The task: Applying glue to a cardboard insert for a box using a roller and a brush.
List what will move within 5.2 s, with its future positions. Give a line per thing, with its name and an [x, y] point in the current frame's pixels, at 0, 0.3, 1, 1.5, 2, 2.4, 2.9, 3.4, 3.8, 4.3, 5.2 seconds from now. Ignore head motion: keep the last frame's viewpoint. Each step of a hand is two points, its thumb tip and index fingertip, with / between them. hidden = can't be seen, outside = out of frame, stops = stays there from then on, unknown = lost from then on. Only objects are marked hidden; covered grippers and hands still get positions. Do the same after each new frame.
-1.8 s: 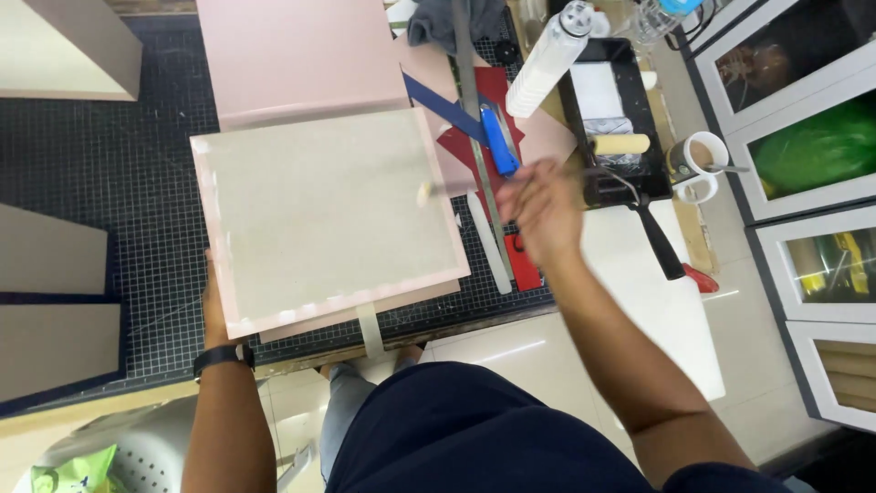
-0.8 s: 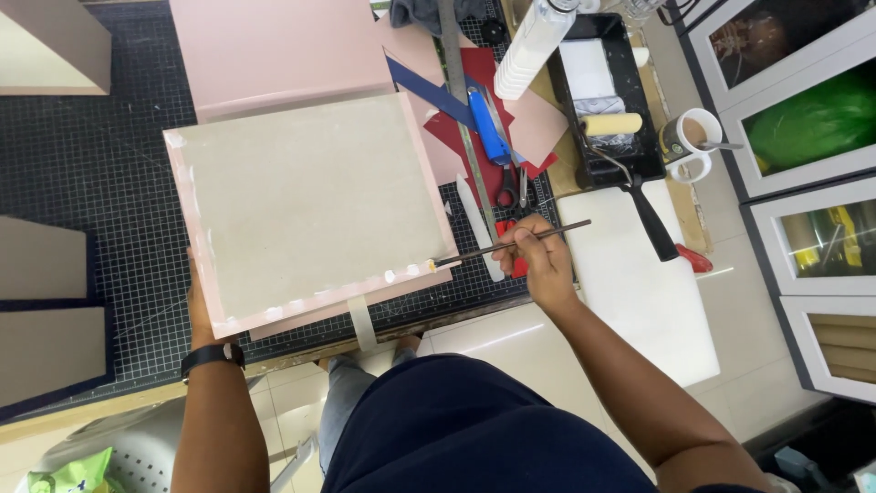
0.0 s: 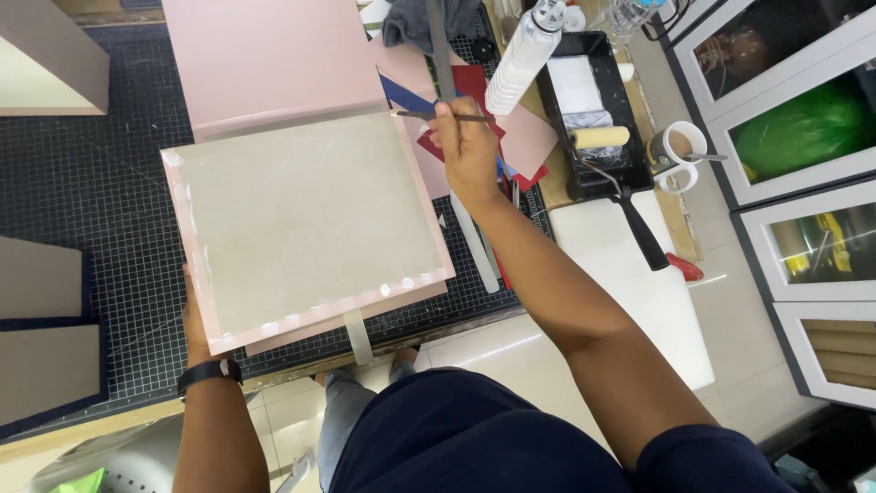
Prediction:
thin dark-handled glue brush: [441, 116] [440, 120] [453, 178] [477, 266] outside outside outside [622, 22] [628, 22] [623, 33] [663, 20]
right hand: [446, 107]/[441, 120] [435, 108]/[433, 124] [451, 177]/[445, 185] [471, 258]/[473, 263] outside outside outside [640, 21]/[631, 22] [651, 21]/[636, 24] [665, 15]/[630, 36] [680, 4]/[651, 7]

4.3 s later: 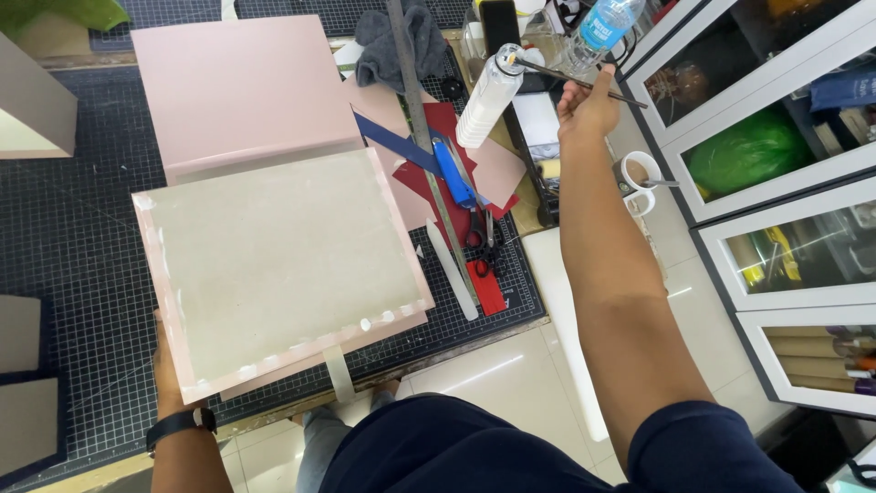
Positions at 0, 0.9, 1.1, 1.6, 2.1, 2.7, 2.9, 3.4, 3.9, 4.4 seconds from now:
thin dark-handled glue brush: [576, 81] [609, 73] [475, 166] [434, 214] [455, 257] [489, 323] [497, 338] [563, 193] [546, 35] [578, 35]
right hand: [611, 65]/[582, 82] [623, 60]/[598, 62] [518, 150]/[491, 155] [436, 209]/[428, 213] [463, 250]/[450, 255] [486, 319]/[474, 322] [492, 330]/[480, 333] [580, 178]/[555, 181] [541, 23]/[539, 41] [604, 12]/[590, 23]

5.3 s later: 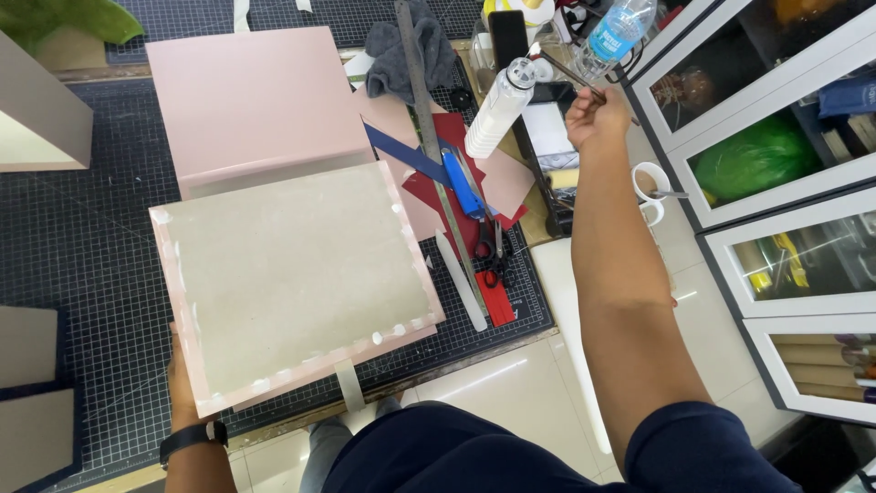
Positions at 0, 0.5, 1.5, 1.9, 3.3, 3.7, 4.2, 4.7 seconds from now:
thin dark-handled glue brush: [584, 85] [588, 92] [280, 158] [234, 174] [384, 158] [440, 154] [589, 50] [586, 52]
right hand: [606, 89]/[597, 91] [626, 84]/[595, 98] [297, 129]/[291, 146] [234, 151]/[233, 171] [390, 143]/[383, 156] [444, 137]/[437, 148] [602, 28]/[590, 44] [587, 34]/[574, 51]

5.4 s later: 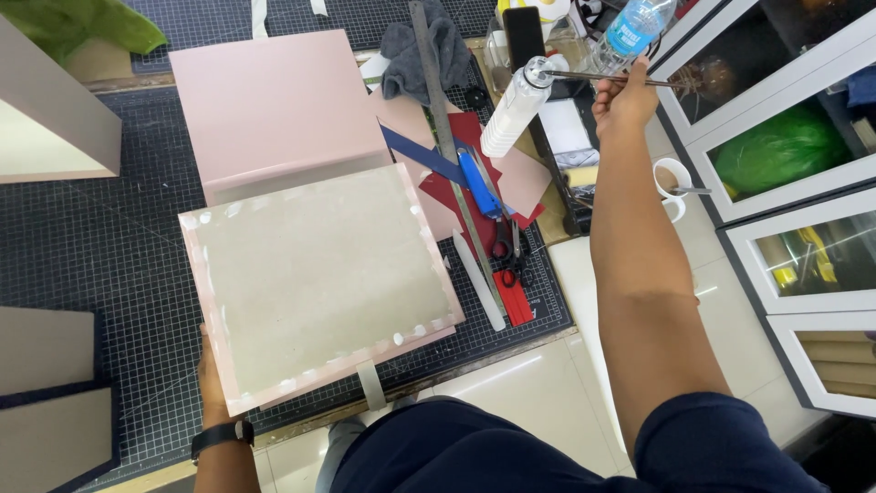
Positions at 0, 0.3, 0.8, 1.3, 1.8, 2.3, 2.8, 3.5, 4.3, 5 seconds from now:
thin dark-handled glue brush: [608, 78] [606, 78] [457, 125] [377, 163] [434, 152] [466, 148] [617, 49] [609, 49] [601, 80] [448, 148]
right hand: [644, 60]/[616, 78] [643, 60]/[618, 79] [479, 103]/[467, 114] [388, 142]/[380, 155] [441, 131]/[431, 144] [470, 129]/[459, 140] [628, 31]/[612, 51] [627, 29]/[616, 45] [627, 72]/[612, 78] [462, 134]/[451, 141]

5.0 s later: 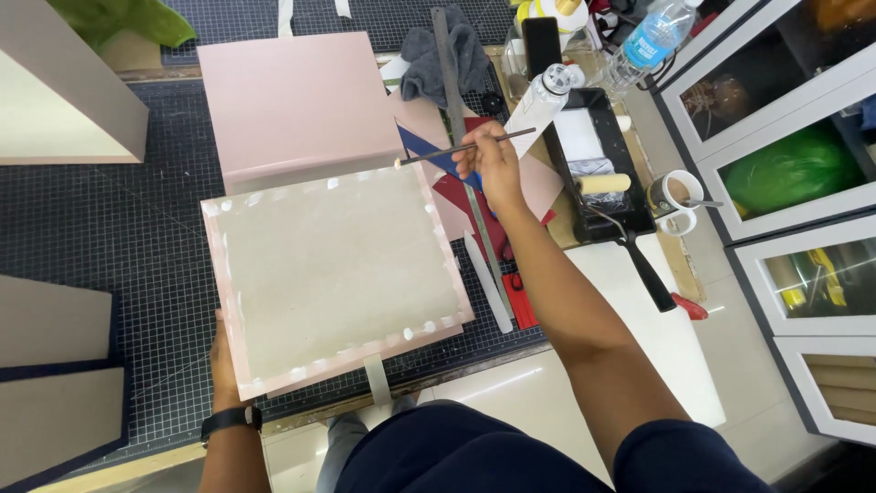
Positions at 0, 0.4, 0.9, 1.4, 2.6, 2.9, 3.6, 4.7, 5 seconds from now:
thin dark-handled glue brush: [465, 147] [474, 152] [478, 182] [467, 200] [197, 204] [187, 193] [196, 195] [212, 217] [210, 232]
right hand: [480, 133]/[469, 140] [491, 138]/[478, 147] [483, 173]/[473, 183] [458, 190]/[457, 200] [168, 197]/[197, 210] [162, 188]/[192, 202] [169, 187]/[194, 203] [182, 210]/[202, 223] [181, 220]/[208, 237]

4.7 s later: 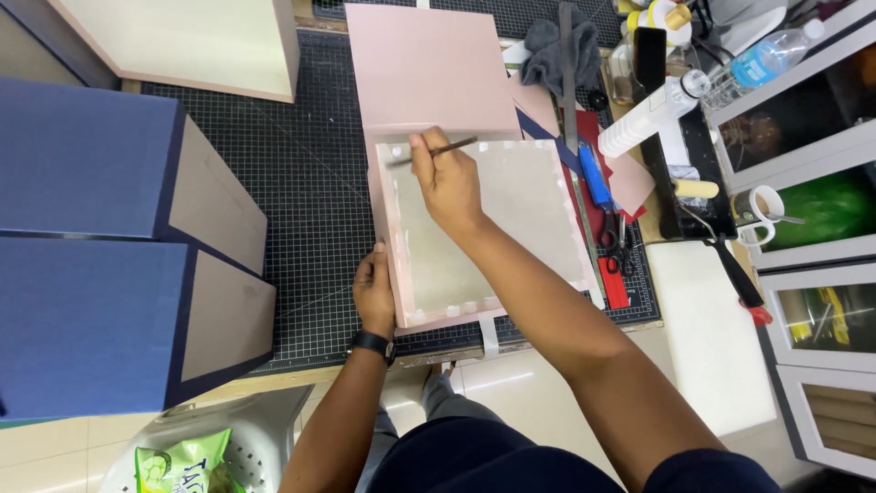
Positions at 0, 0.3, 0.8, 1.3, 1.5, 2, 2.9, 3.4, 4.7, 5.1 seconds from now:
thin dark-handled glue brush: [431, 152] [423, 166] [411, 132] [415, 130] [417, 141] [423, 155] [446, 268] [447, 287] [434, 257] [436, 265]
right hand: [414, 142]/[415, 157] [407, 151]/[414, 171] [398, 119]/[406, 138] [402, 118]/[409, 135] [401, 128]/[409, 148] [407, 143]/[412, 161] [419, 248]/[428, 263] [424, 265]/[433, 284] [413, 241]/[426, 260] [413, 252]/[426, 268]

